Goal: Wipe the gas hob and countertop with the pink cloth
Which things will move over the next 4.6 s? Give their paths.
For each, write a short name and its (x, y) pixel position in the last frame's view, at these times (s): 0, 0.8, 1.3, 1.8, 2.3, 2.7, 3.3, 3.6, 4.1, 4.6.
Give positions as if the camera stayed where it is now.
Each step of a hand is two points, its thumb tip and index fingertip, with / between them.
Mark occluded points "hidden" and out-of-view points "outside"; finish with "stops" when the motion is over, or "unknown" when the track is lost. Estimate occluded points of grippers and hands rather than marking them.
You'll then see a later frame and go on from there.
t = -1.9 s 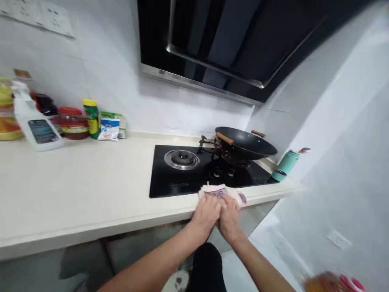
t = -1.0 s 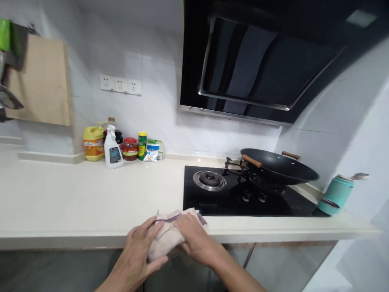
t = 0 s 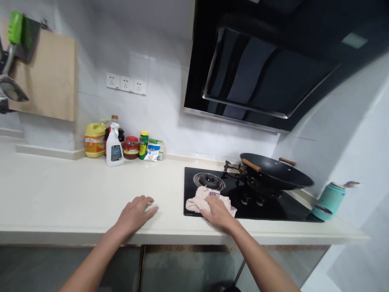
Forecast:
pink cloth: (210, 203) (226, 181) (198, 170) (167, 169) (117, 201) (150, 192) (174, 172) (170, 183) (163, 218) (194, 233)
right hand: (203, 208)/(205, 201) (217, 174)/(220, 176) (191, 169)/(195, 167) (156, 169)/(160, 166) (109, 211)/(103, 201) (144, 201)/(138, 192) (166, 172)/(171, 168) (160, 188)/(166, 180) (153, 246)/(156, 215) (197, 248)/(189, 229)

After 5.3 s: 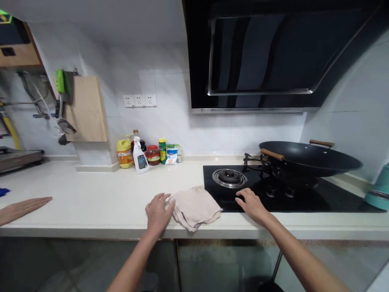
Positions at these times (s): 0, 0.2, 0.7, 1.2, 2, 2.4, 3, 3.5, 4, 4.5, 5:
pink cloth: (195, 208) (198, 208) (187, 195) (120, 208) (185, 219) (166, 229) (100, 226) (141, 226) (244, 231) (205, 233) (126, 226)
left hand: (171, 202)/(170, 196) (199, 201)/(194, 192) (200, 190)/(193, 183) (138, 195)/(125, 193) (201, 219)/(194, 203) (170, 246)/(173, 214) (97, 240)/(99, 223) (137, 240)/(140, 223) (240, 232)/(241, 226) (199, 238)/(204, 225) (118, 239)/(123, 221)
right hand: (237, 199)/(236, 197) (242, 203)/(240, 198) (243, 207)/(241, 200) (244, 208)/(242, 201) (244, 207)/(242, 200) (245, 208)/(244, 201) (250, 209)/(246, 203) (257, 210)/(256, 204) stops

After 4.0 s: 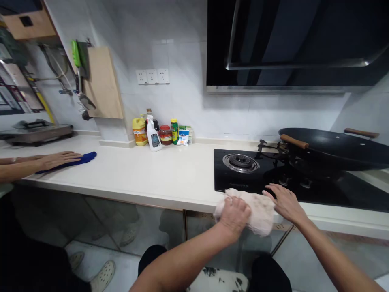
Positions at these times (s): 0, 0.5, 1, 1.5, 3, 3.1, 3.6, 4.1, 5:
pink cloth: (248, 211) (211, 207) (141, 193) (220, 206) (206, 200) (206, 200) (271, 208) (371, 229) (251, 178)
left hand: (244, 211)/(246, 207) (205, 211)/(210, 201) (135, 202)/(139, 189) (218, 208)/(221, 200) (202, 180)/(200, 177) (201, 179)/(200, 178) (205, 185)/(201, 184) stops
right hand: (265, 193)/(265, 188) (267, 194)/(265, 188) (266, 192)/(264, 187) (267, 191)/(265, 187) (199, 201)/(198, 191) (199, 202)/(198, 192) (271, 219)/(267, 201) (388, 229)/(366, 214) (248, 179)/(249, 176)

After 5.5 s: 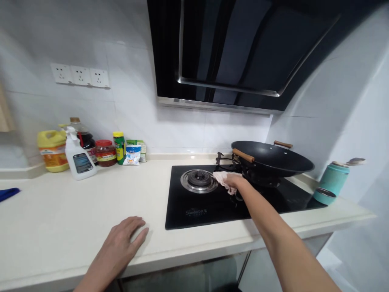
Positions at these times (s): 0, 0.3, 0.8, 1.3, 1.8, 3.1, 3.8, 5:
pink cloth: (223, 197) (230, 193) (239, 188) (225, 193) (208, 200) hidden (216, 227) (168, 230)
left hand: (146, 230)/(144, 224) (146, 228)/(145, 225) (146, 228)/(145, 227) (147, 228)/(146, 228) (144, 229)/(146, 227) (146, 228)/(144, 227) (146, 229)/(146, 229) (175, 236)/(171, 211)

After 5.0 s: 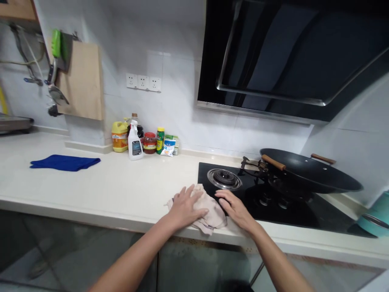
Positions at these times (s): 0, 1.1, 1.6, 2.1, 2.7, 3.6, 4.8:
pink cloth: (199, 208) (187, 181) (190, 164) (178, 168) (140, 183) (175, 189) (229, 168)
left hand: (205, 213)/(202, 195) (200, 179)/(196, 174) (199, 161)/(196, 159) (188, 165)/(185, 161) (153, 178)/(149, 172) (189, 184)/(186, 178) (240, 170)/(239, 171)
right hand: (222, 200)/(215, 198) (242, 224)/(241, 207) unknown

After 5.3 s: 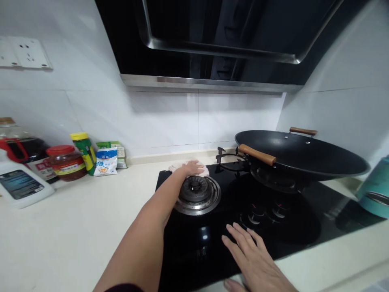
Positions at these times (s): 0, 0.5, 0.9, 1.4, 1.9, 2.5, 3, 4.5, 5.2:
pink cloth: (190, 169) (164, 183) (155, 206) (188, 249) outside outside outside (195, 289) (228, 202)
left hand: (202, 172)/(202, 168) (182, 178)/(183, 173) (177, 202)/(177, 193) (223, 267)/(219, 236) outside outside outside outside outside
right hand: (230, 283)/(220, 239) (226, 282)/(223, 242) (225, 278)/(224, 241) (235, 263)/(226, 244) (239, 256)/(229, 244) outside outside (188, 281)/(197, 255) (228, 203)/(223, 194)

